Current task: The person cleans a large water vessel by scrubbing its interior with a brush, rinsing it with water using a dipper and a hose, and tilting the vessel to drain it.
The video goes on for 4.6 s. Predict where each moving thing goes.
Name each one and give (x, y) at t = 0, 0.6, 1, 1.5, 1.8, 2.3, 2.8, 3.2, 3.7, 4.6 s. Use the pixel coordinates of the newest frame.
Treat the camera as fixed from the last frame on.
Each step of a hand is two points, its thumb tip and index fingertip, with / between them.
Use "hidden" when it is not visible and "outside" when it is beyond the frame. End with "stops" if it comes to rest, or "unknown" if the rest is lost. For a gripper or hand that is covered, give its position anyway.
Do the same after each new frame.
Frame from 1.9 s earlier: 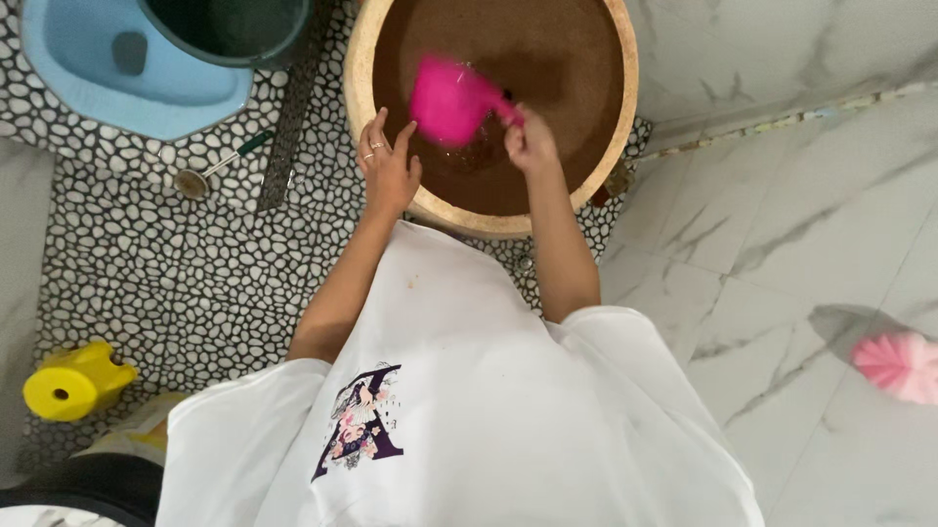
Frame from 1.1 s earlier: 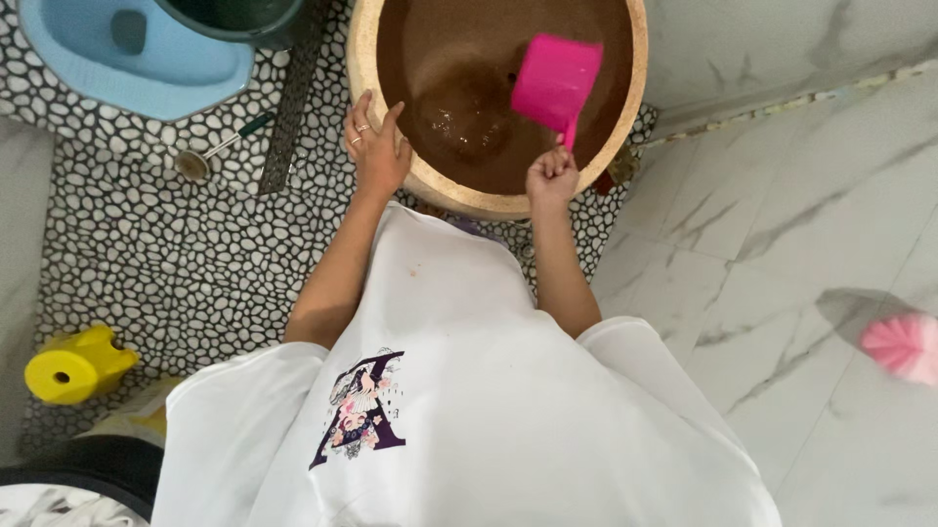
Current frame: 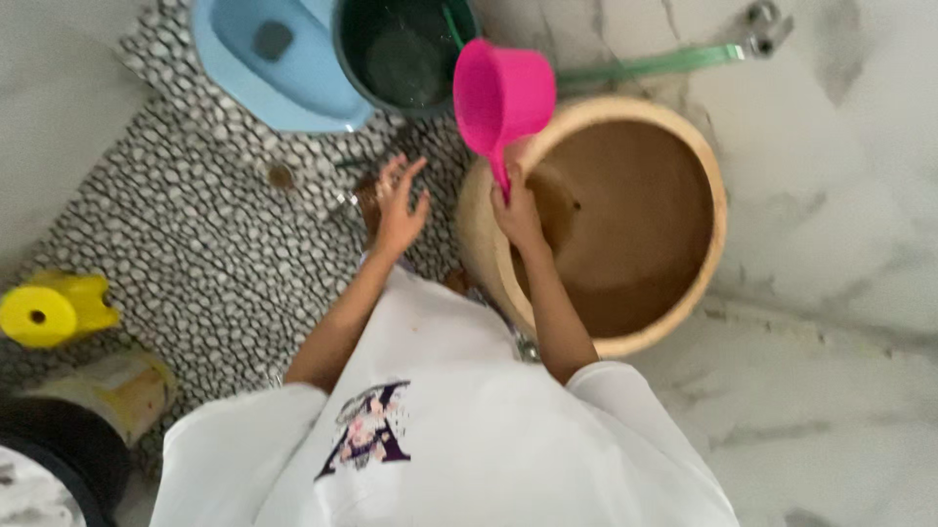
pink plastic water dipper: (503, 97) (438, 144) (461, 132) (595, 262) (553, 263) (515, 96) (536, 180) (528, 72) (489, 178) (445, 152)
left hand: (425, 194)/(422, 162) (402, 260)/(406, 233) (412, 247)/(417, 217) (492, 168)/(509, 142) (492, 166)/(510, 139) (403, 159)/(416, 135) (403, 144)/(419, 123) (381, 137)/(394, 115) (385, 134)/(398, 112) (380, 141)/(392, 120)
right hand: (498, 187)/(506, 166) (445, 182)/(448, 179) (494, 204)/(485, 204) (580, 319)/(581, 304) (558, 303)/(554, 299) (542, 144)/(533, 143) (550, 212)/(538, 212) (517, 111)/(525, 112) (529, 209)/(517, 216) (503, 164)/(492, 182)

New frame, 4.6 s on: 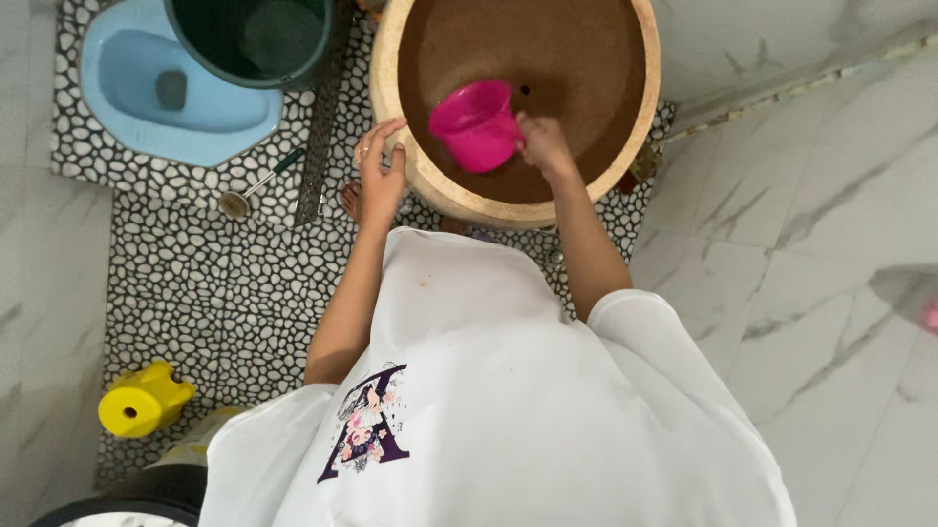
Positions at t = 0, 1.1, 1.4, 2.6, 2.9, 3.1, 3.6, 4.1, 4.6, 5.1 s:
pink plastic water dipper: (476, 126) (505, 41) (383, 42) (217, 173) stops
large tan clay water vessel: (517, 85) (517, 85) (517, 85) (517, 85) (517, 85) (416, 287) (428, 359) (463, 364) (466, 385) (480, 392)
left hand: (401, 150)/(403, 123) (413, 155)/(415, 129) (405, 166)/(403, 141) (416, 167)/(428, 145) (406, 202)/(413, 180) (383, 220)/(357, 186) (345, 249)/(321, 211) (385, 258)/(359, 210) (402, 229)/(401, 178) (445, 176)/(467, 143)
right hand: (521, 114)/(518, 137) (560, 110)/(538, 128) (444, 75)/(437, 87) (587, 254)/(588, 247) (583, 246)/(589, 238) (593, 223)/(615, 213) (588, 272)/(616, 240) (628, 285)/(657, 253) (619, 337)/(652, 320) (581, 380)/(620, 378)

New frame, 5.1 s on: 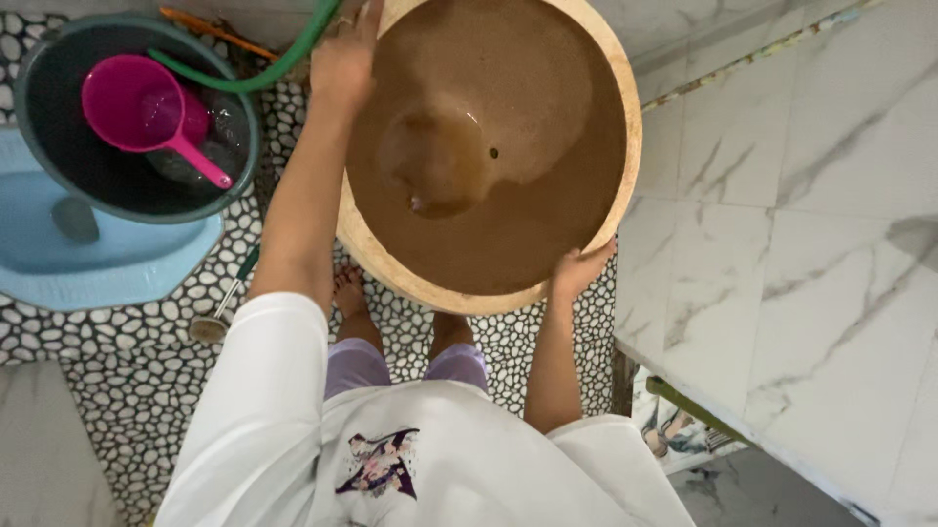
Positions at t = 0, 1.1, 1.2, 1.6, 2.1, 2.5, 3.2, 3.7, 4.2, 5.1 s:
large tan clay water vessel: (487, 146) (363, 79) (360, 79) (341, 83) (332, 145) (398, 160) (412, 166) (417, 188) (420, 197) (360, 125)
left hand: (357, 54)/outside (369, 269)/(310, 296) (360, 274)/(295, 297) (327, 268)/(254, 280) (245, 236)/(168, 218) (252, 141)/(210, 112) (263, 146)/(219, 127) (287, 194)/(247, 171) (294, 191)/(259, 170) (314, 228)/(260, 233)
right hand: (578, 247)/(616, 228) outside outside outside outside (562, 95)/(589, 66) (552, 135)/(573, 114) (555, 157)/(566, 132) (560, 169)/(575, 145) outside

